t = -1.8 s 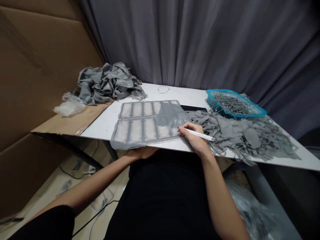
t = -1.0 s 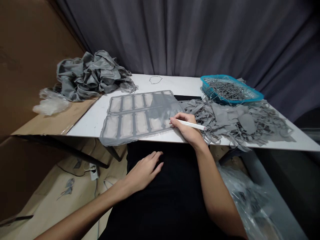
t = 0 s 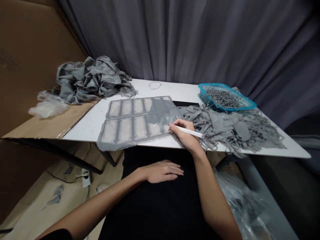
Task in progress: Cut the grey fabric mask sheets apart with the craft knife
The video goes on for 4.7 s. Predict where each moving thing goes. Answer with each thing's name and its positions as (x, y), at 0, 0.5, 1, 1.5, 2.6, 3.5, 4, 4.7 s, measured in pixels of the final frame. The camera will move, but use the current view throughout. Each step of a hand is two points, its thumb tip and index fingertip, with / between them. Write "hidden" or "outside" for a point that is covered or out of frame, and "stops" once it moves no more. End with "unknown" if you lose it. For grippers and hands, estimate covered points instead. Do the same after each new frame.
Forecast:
white craft knife: (189, 131) (188, 131) (187, 133) (178, 134) (175, 139) (176, 138) (172, 136) (189, 129)
left hand: (178, 175)/(183, 172) (166, 157)/(162, 157) (155, 150)/(158, 146) (159, 149)/(167, 140) (161, 146)/(164, 134) stops
right hand: (169, 124)/(172, 131) (169, 124)/(171, 131) (169, 127)/(172, 130) (163, 132)/(165, 133) (164, 135)/(166, 139) (166, 133)/(165, 136) (164, 130)/(165, 134) (172, 121)/(176, 126)

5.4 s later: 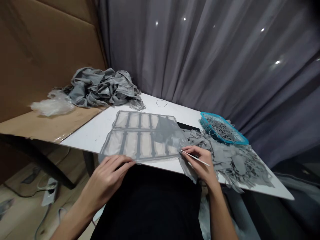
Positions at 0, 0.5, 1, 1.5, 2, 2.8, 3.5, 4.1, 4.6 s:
white craft knife: (195, 158) (197, 153) (187, 163) (187, 166) (184, 168) (186, 169) (182, 171) (182, 165) (185, 165)
left hand: (124, 166)/(135, 165) (105, 161)/(117, 158) (164, 170)/(172, 163) (168, 173)/(176, 159) (168, 172)/(175, 159) stops
right hand: (183, 152)/(184, 156) (184, 152)/(185, 153) (174, 158)/(175, 161) (175, 159)/(176, 164) (175, 160)/(169, 157) (175, 160)/(173, 162) (175, 160)/(169, 159) (177, 154)/(174, 157) (174, 159)/(173, 161)

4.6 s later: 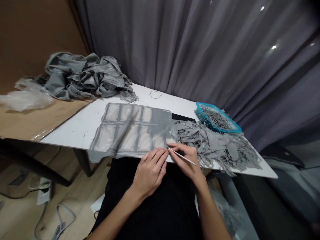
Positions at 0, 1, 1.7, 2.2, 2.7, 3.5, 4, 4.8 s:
white craft knife: (182, 156) (177, 158) (195, 152) (196, 155) stops
left hand: (164, 162)/(170, 151) (165, 163)/(170, 152) (177, 159)/(180, 150) (178, 163)/(180, 151) stops
right hand: (170, 150)/(169, 153) (171, 148)/(167, 148) (182, 147)/(182, 150) (181, 151)/(181, 153) stops

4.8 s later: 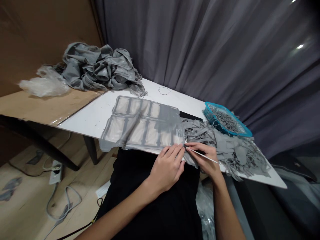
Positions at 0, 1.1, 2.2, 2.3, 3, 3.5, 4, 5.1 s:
white craft knife: (202, 155) (201, 157) (196, 128) (196, 129) (195, 129) (190, 135) (193, 130) (193, 132)
left hand: (184, 161)/(186, 149) (183, 160)/(186, 149) (187, 140)/(186, 132) stops
right hand: (188, 150)/(187, 152) (188, 149)/(187, 151) (183, 127)/(185, 130) (183, 128)/(185, 130) (183, 128)/(183, 131) (181, 130)/(180, 131) (183, 127)/(183, 130) (183, 129)/(182, 132)

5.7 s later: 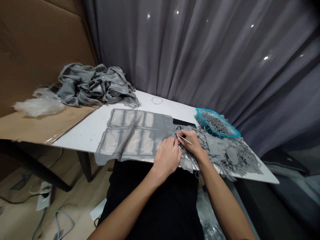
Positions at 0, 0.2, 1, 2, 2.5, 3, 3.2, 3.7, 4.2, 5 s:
white craft knife: (184, 139) (185, 139) (188, 136) (184, 138) (188, 133) (189, 133) (188, 134) (187, 135) (187, 137) (183, 140)

